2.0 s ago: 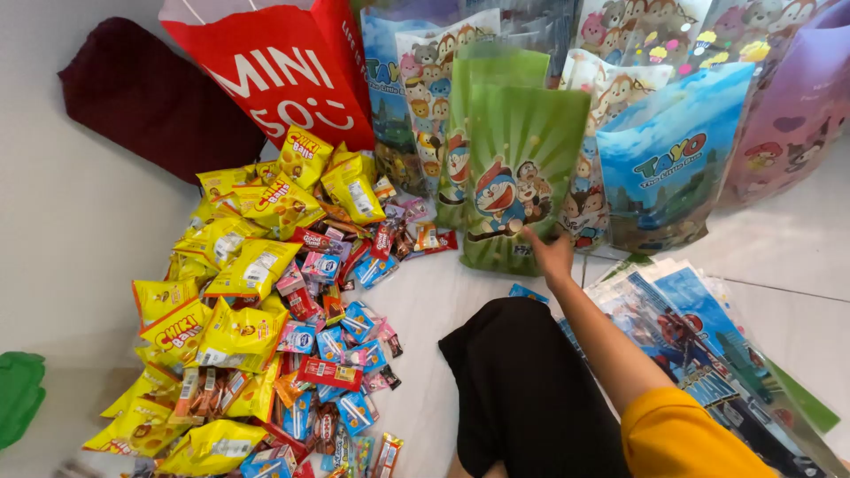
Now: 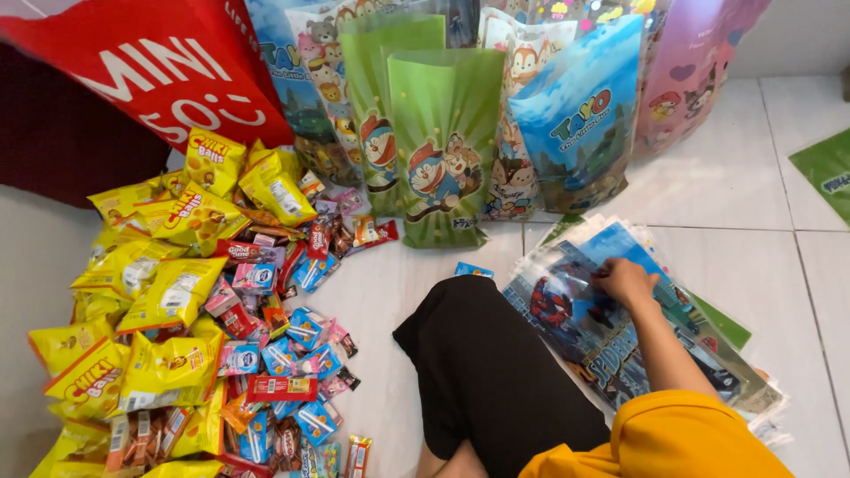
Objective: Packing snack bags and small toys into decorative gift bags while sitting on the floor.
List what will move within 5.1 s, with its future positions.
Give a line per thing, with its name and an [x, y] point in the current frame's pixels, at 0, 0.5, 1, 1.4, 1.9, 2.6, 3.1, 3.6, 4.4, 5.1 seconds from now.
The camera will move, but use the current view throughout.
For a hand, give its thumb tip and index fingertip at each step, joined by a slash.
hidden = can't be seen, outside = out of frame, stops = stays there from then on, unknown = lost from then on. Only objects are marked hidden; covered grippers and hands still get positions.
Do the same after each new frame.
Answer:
Spider-Man gift bag: [598, 332] [454, 269] outside outside [254, 450] outside [268, 462] [279, 439] [284, 428] outside
small blue milk carton: [473, 271] [473, 271] [473, 271] [473, 271] [473, 271] [473, 271] [473, 271] [473, 271] [435, 259] [296, 357]
right hand: [591, 282]/[603, 275] [472, 229]/[469, 217] outside [355, 406]/[333, 424] [357, 394]/[376, 371] [376, 419]/[363, 402] [377, 411]/[365, 390] [402, 316]/[388, 301] [436, 268]/[423, 246] [299, 331]/[287, 362]

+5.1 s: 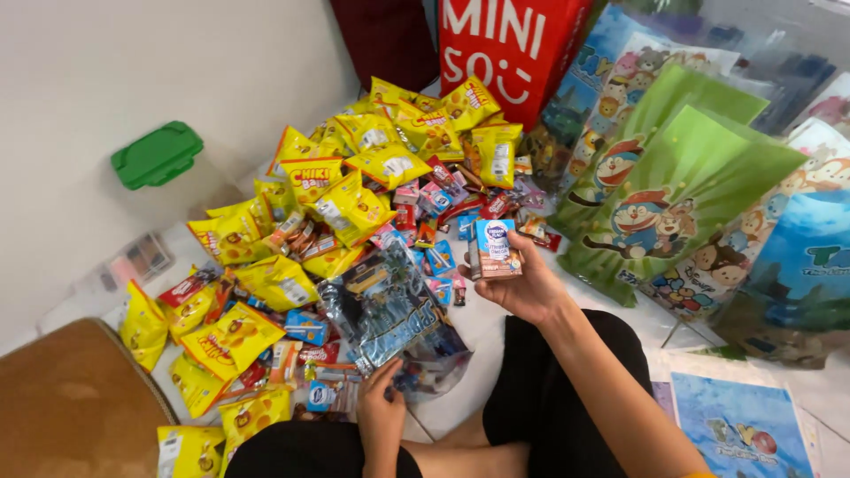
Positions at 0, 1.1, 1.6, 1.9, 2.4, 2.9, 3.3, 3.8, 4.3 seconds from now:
Spider-Man gift bag: [392, 319] [394, 320] [393, 309] [393, 306] [389, 308] [385, 299] [396, 298] stops
small blue milk carton: [495, 248] [417, 373] [417, 374] [427, 367] stops
small yellow-orange snack packet: [531, 227] [531, 227] [531, 227] [531, 227] [531, 227] [531, 227] [531, 227] [531, 227] [489, 233]
left hand: [391, 395]/[402, 360] [393, 394]/[397, 357] [397, 394]/[403, 359] [395, 385]/[400, 377] [395, 384]/[403, 366] [385, 371]/[388, 346] [386, 364]/[386, 341] stops
right hand: [509, 234]/[475, 252] [434, 380]/[428, 349] [435, 377]/[424, 353] [454, 362]/[436, 353] [458, 343]/[434, 343] [451, 336]/[421, 333] [491, 278]/[491, 267] [523, 259]/[537, 234] [511, 249]/[511, 244]

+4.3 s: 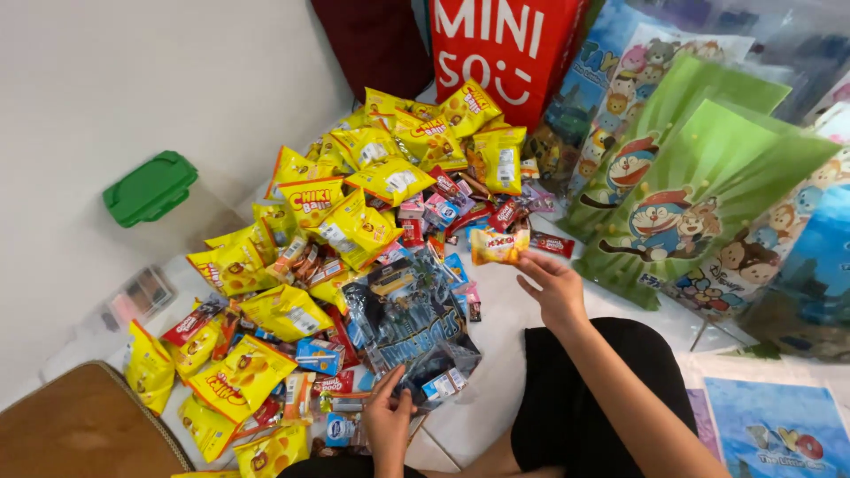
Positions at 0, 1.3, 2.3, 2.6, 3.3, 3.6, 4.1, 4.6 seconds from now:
Spider-Man gift bag: [409, 323] [401, 322] [407, 330] [414, 326] [428, 326] stops
small yellow-orange snack packet: [499, 246] [420, 369] [437, 369] stops
red Good Time packet with purple sachet: [551, 244] [551, 244] [551, 244] [551, 244] [562, 246] [539, 274] [528, 296] [488, 292]
right hand: [524, 262]/[523, 256] [427, 382]/[423, 359] [454, 344]/[445, 336] [540, 290]/[537, 274] [531, 268]/[545, 242] [539, 273]/[533, 253] [544, 288]/[533, 280] [493, 297]/[487, 276]

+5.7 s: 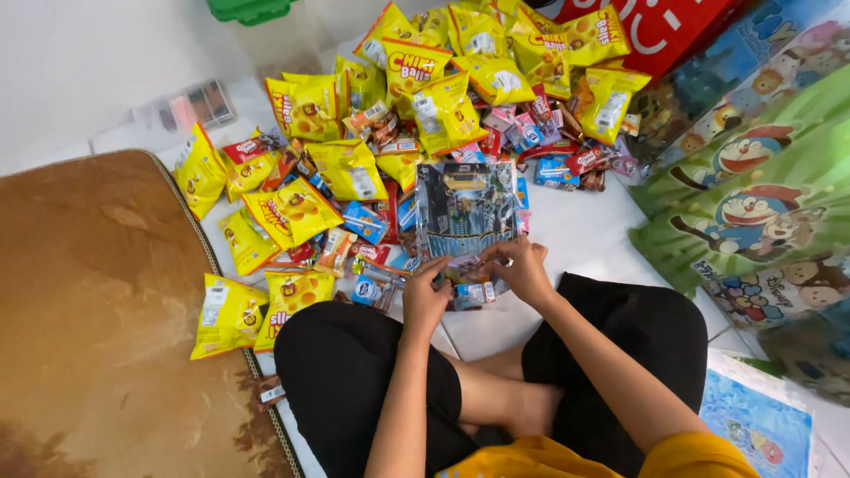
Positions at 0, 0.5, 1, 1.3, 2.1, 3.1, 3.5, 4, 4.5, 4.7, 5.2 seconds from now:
Spider-Man gift bag: [466, 223] [468, 224] [467, 223] [472, 224] [477, 224] [477, 224] [481, 221] [477, 224] [477, 230] [479, 225] [484, 222]
red Good Time packet with purple sachet: [469, 267] [469, 279] [482, 282] [482, 282] [482, 282] [482, 282] [482, 282] [482, 282] [482, 282] [482, 282] hidden
red-orange wafer packet: hidden hidden hidden hidden hidden hidden hidden [394, 194] [403, 207] [417, 204] [452, 223]
orange and white snack packet: [335, 251] [335, 251] [335, 251] [335, 251] hidden [357, 243] [350, 255] stops
left hand: [446, 281]/[451, 257] [447, 283]/[452, 255] [449, 282]/[454, 255] [454, 274]/[460, 253] [349, 249]/[353, 234] [369, 256]/[348, 239] [418, 220]/[421, 201] [396, 213]/[401, 186] [409, 212]/[402, 203] [426, 211]/[412, 203] [468, 243]/[447, 233]
right hand: [480, 268]/[483, 259] [477, 275]/[482, 277] [502, 281]/[499, 268] [510, 291]/[502, 262] [515, 287]/[506, 261] [515, 286]/[506, 262] [516, 283]/[505, 257] [516, 287]/[503, 262] stops

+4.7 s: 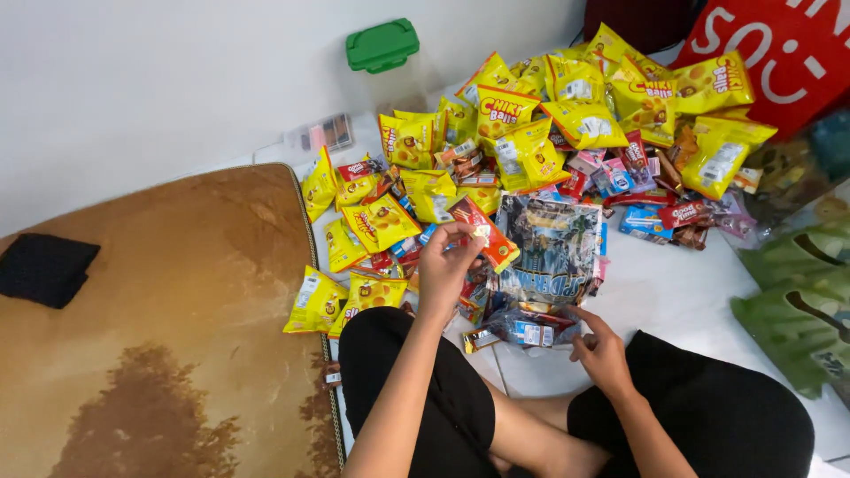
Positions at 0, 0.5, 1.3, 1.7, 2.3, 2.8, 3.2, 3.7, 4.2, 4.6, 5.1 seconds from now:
Spider-Man gift bag: [547, 263] [553, 261] [552, 259] [564, 267] [600, 268] [621, 272] [627, 272] [631, 273] [635, 263] [633, 270] [625, 279]
red-orange wafer packet: [483, 234] [518, 256] [548, 316] [556, 325] [595, 312] stops
small pink candy packet: hidden hidden hidden hidden hidden hidden hidden hidden hidden [527, 287] [536, 248]
left hand: [484, 241]/[474, 231] [522, 277]/[504, 264] [534, 312]/[542, 315] [546, 325]/[553, 319] [501, 330]/[502, 316] [484, 340]/[484, 321] [486, 332]/[487, 322] [544, 300]/[557, 282] [536, 291]/[534, 282] [527, 295]/[527, 282] [526, 262]/[522, 251]
right hand: [578, 338]/[570, 305] [575, 335]/[567, 302] [570, 340]/[569, 300] [581, 345]/[582, 302] [609, 337]/[625, 299] [622, 338]/[636, 302] [621, 337]/[634, 300] [621, 341]/[635, 302] [618, 333]/[628, 292] [616, 337]/[628, 298] [614, 345]/[631, 305]

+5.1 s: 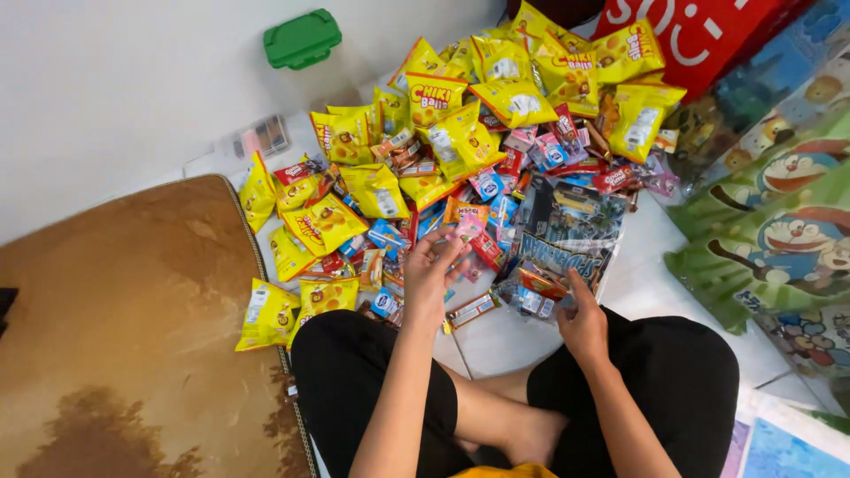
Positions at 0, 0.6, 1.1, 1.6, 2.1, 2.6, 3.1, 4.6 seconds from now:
Spider-Man gift bag: [563, 246] [563, 246] [563, 240] [562, 240] [555, 239] [552, 238] [550, 238] [553, 227]
small pink candy packet: [467, 226] [519, 263] [533, 298] stops
orange and white snack packet: [371, 268] [371, 268] [371, 268] [371, 268] [371, 268] [384, 240] [372, 255] [408, 309]
left hand: [459, 241]/[454, 231] [513, 272]/[504, 260] [526, 291]/[532, 279] [388, 281]/[390, 270] [385, 308]/[370, 289] [404, 277]/[391, 258] [381, 271]/[384, 265] [396, 258]/[405, 237]

